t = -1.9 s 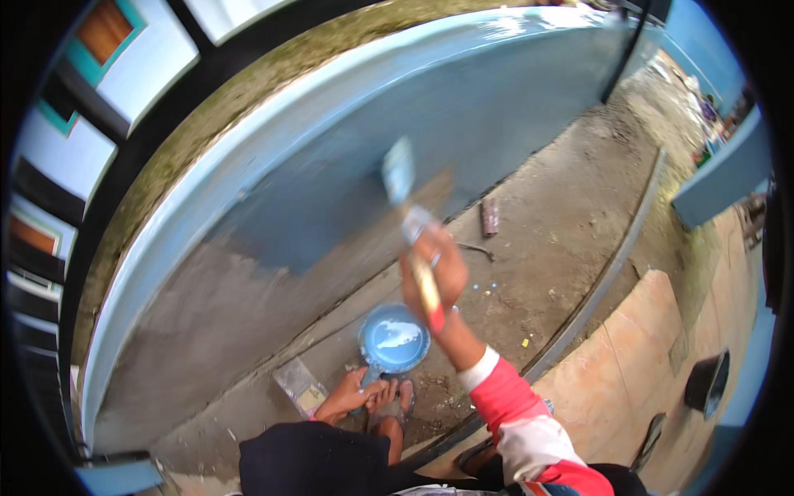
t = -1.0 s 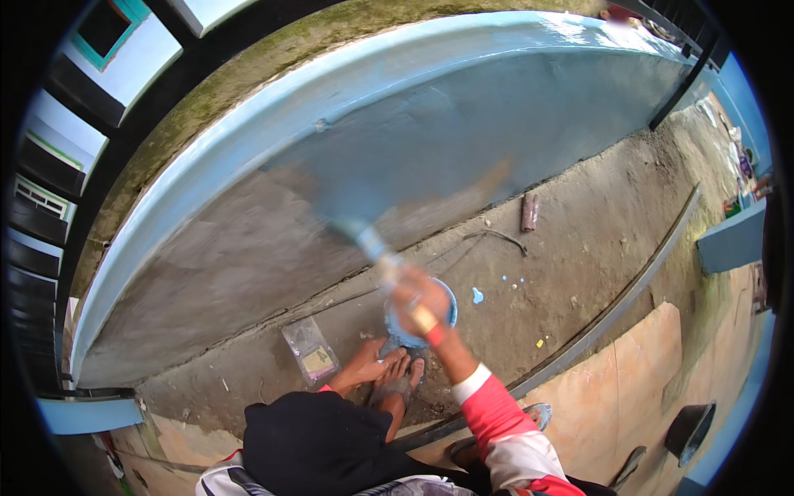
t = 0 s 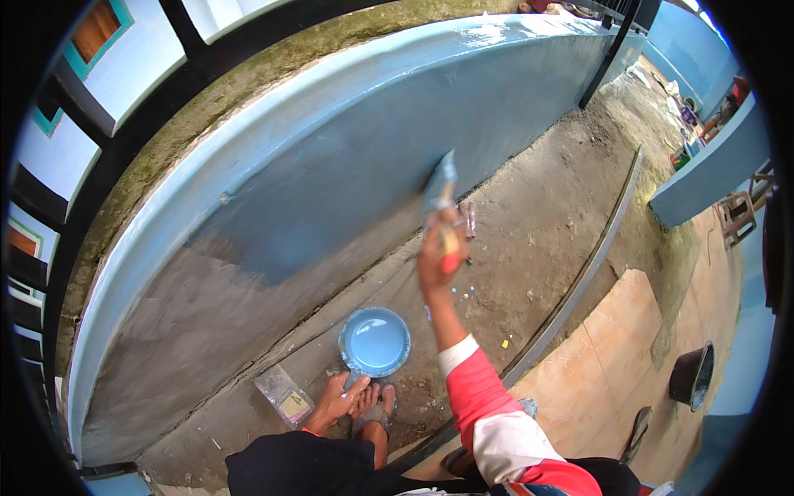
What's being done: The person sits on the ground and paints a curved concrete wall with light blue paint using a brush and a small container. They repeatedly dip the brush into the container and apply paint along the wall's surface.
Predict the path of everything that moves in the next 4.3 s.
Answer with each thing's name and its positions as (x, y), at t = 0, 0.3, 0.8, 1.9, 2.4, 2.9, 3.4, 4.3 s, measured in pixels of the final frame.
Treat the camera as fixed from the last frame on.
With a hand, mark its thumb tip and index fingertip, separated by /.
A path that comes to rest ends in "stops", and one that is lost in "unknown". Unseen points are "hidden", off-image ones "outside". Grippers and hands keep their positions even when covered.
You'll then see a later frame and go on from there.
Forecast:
wide paintbrush with red-tipped wooden handle: (444, 211) (432, 260) (393, 296) (386, 318) (398, 333) (367, 305) (370, 303) (389, 261)
small blue paint container with handle: (375, 342) (376, 341) (378, 341) (378, 323) (371, 329) (337, 340) (330, 357) (329, 364)
left hand: (366, 378)/(363, 384) (367, 378)/(361, 385) (369, 378)/(365, 378) (370, 367)/(355, 360) (364, 372)/(352, 368) (339, 383)/(335, 384) (335, 399)/(329, 402) (330, 406)/(324, 409)
right hand: (435, 225)/(441, 212) (425, 278)/(428, 266) (410, 312)/(414, 297) (386, 323)/(383, 313) (400, 338)/(398, 325) (371, 322)/(375, 299) (374, 315)/(378, 299) (381, 282)/(389, 269)

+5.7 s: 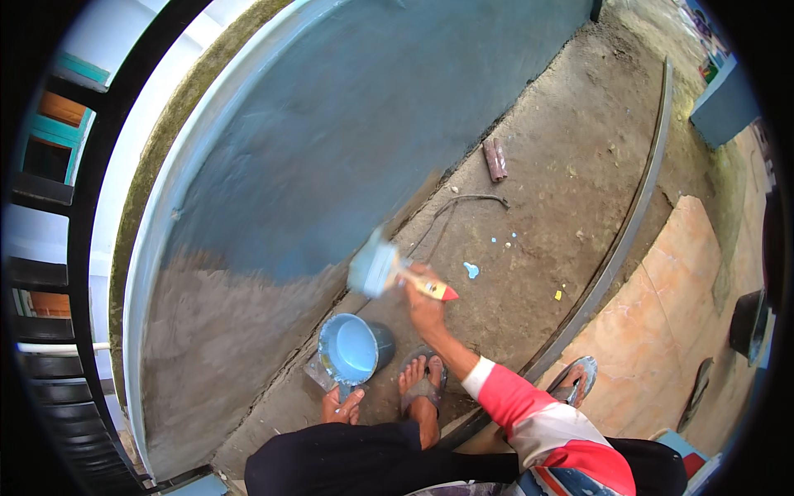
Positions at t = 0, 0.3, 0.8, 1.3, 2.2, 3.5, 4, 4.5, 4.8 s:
wide paintbrush with red-tipped wooden handle: (396, 273) (490, 164) (479, 185) (437, 214) (436, 241) (421, 247) (431, 232) (429, 234) (465, 185)
small blue paint container with handle: (352, 348) (353, 352) (350, 354) (347, 357) (332, 369) (340, 363) (343, 360) (350, 354) (351, 354)
left hand: (362, 393)/(357, 397) (361, 396)/(356, 400) (357, 398)/(353, 402) (356, 400)/(351, 402) (340, 410)/(341, 412) (346, 404)/(345, 407) (346, 403)/(347, 406) (351, 395)/(349, 397) (354, 393)/(353, 395)
right hand: (408, 268)/(415, 256) (483, 171)/(488, 169) (469, 188)/(473, 185) (448, 210)/(443, 213) (437, 247)/(429, 246) (425, 249)/(424, 250) (436, 224)/(438, 221) (439, 222)/(440, 222) (470, 192)/(469, 190)

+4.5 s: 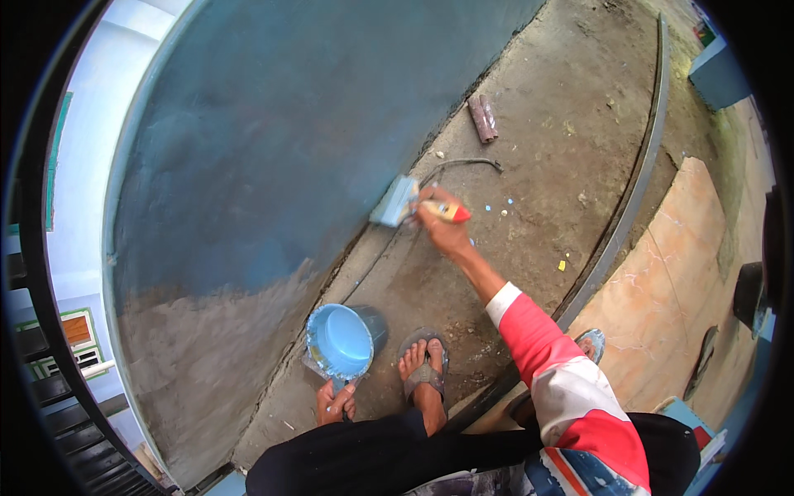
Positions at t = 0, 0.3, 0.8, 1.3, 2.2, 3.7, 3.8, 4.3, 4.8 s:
wide paintbrush with red-tipped wooden handle: (416, 205) (451, 146) (421, 185) (484, 100) (321, 287) (428, 202) (388, 235) (392, 245) (413, 224)
small blue paint container with handle: (344, 341) (345, 341) (347, 337) (347, 338) (345, 345) (328, 370) stops
left hand: (350, 385)/(349, 387) (353, 383)/(352, 385) (352, 383)/(350, 383) (352, 384)/(353, 383) (358, 390)/(356, 390) (344, 408)/(346, 415) stops
right hand: (425, 190)/(426, 190) (457, 154)/(456, 152) (419, 198)/(419, 190) (473, 111)/(484, 97) (336, 302)/(326, 289) (407, 216)/(413, 207) (383, 243)/(389, 232) (395, 246)/(395, 236) (416, 222)/(406, 218)

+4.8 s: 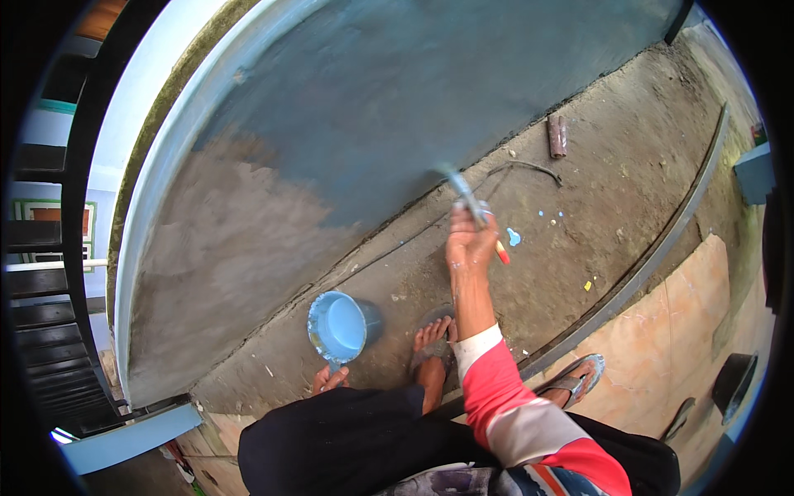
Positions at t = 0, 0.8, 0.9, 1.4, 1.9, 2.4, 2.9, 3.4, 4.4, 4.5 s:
wide paintbrush with red-tipped wooden handle: (473, 208) (375, 263) (372, 271) (357, 269) (336, 281) (321, 315) (329, 144) (250, 339) (440, 199) (411, 215)
small blue paint container with handle: (341, 326) (339, 325) (338, 325) (341, 323) (347, 316) (357, 317) (366, 302) stops
left hand: (344, 367)/(343, 376) (344, 365)/(343, 374) (344, 365)/(343, 374) (349, 363)/(347, 371) (355, 358)/(358, 358) (364, 349)/(370, 351) (369, 346)/(376, 347) (369, 346)/(378, 344) (373, 353)/(375, 353) (373, 352)/(375, 352)
right hand: (477, 207)/(467, 202) (389, 257)/(384, 253) (385, 256)/(380, 256) (384, 249)/(380, 244) (359, 259)/(350, 254) (334, 322)/(332, 305) (365, 168)/(347, 133) (274, 326)/(247, 320) (396, 234)/(392, 223) (392, 237)/(389, 225)

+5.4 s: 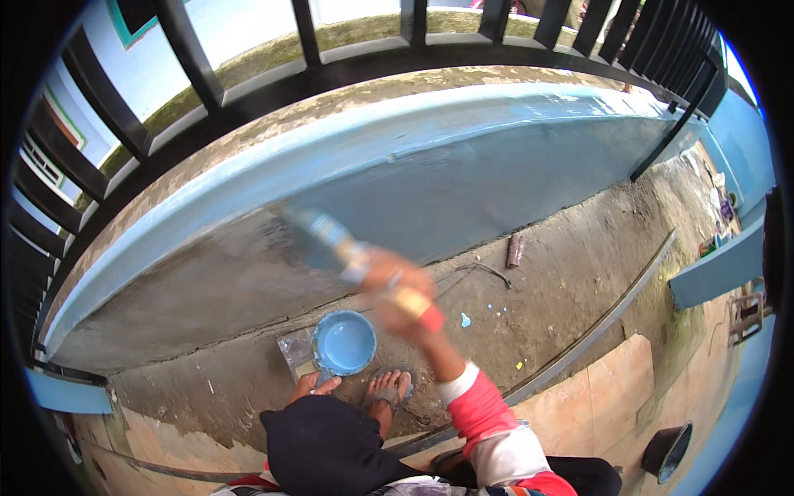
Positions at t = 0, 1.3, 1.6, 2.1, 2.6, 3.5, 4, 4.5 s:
wide paintbrush with red-tipped wooden handle: (355, 262) (491, 256) (499, 260) (614, 233) (580, 223) (347, 144) (372, 135) (415, 118)
small blue paint container with handle: (344, 342) (455, 282) (471, 280) (491, 262) (500, 248) (519, 276) (527, 272) (532, 269)
left hand: (337, 381)/(333, 388) (427, 331)/(412, 333) (443, 328)/(425, 330) (455, 317)/(440, 320) (475, 311)/(460, 323) (523, 309)/(508, 313) (524, 312)/(511, 319) (523, 318)/(507, 328)
right hand: (359, 287)/(356, 268) (480, 252)/(487, 240) (494, 256)/(499, 243) (607, 248)/(620, 226) (606, 225)/(594, 214) (358, 122)/(366, 116) (383, 112)/(386, 114) (422, 98)/(426, 101)

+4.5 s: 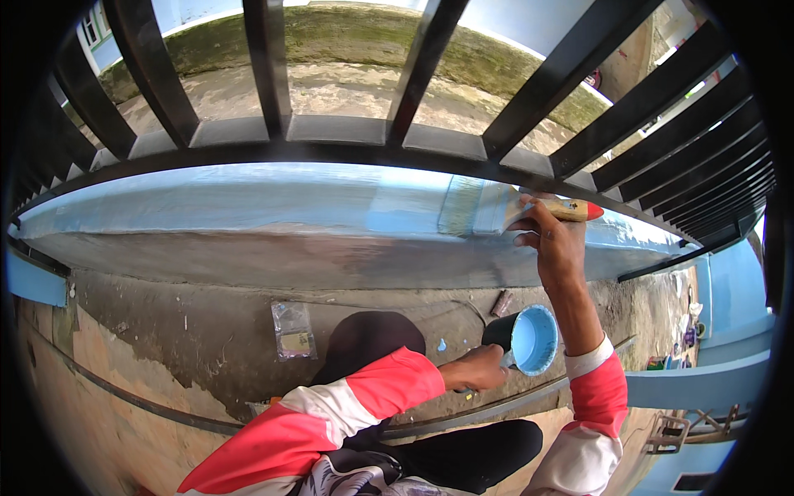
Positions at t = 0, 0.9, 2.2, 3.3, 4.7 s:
wide paintbrush with red-tipped wooden handle: (512, 208) (619, 247) (573, 241) (483, 235) (598, 237)
small blue paint container with handle: (525, 340) (530, 350) (531, 358) (513, 358) (526, 356)
left hand: (505, 372)/(489, 373) (510, 383)/(493, 374) (507, 388)/(490, 383) (511, 391)/(497, 383) (504, 386)/(488, 375)
right hand: (528, 200)/(525, 197) (618, 249)/(623, 235) (574, 255)/(578, 219) (527, 228)/(512, 213) (620, 238)/(610, 235)

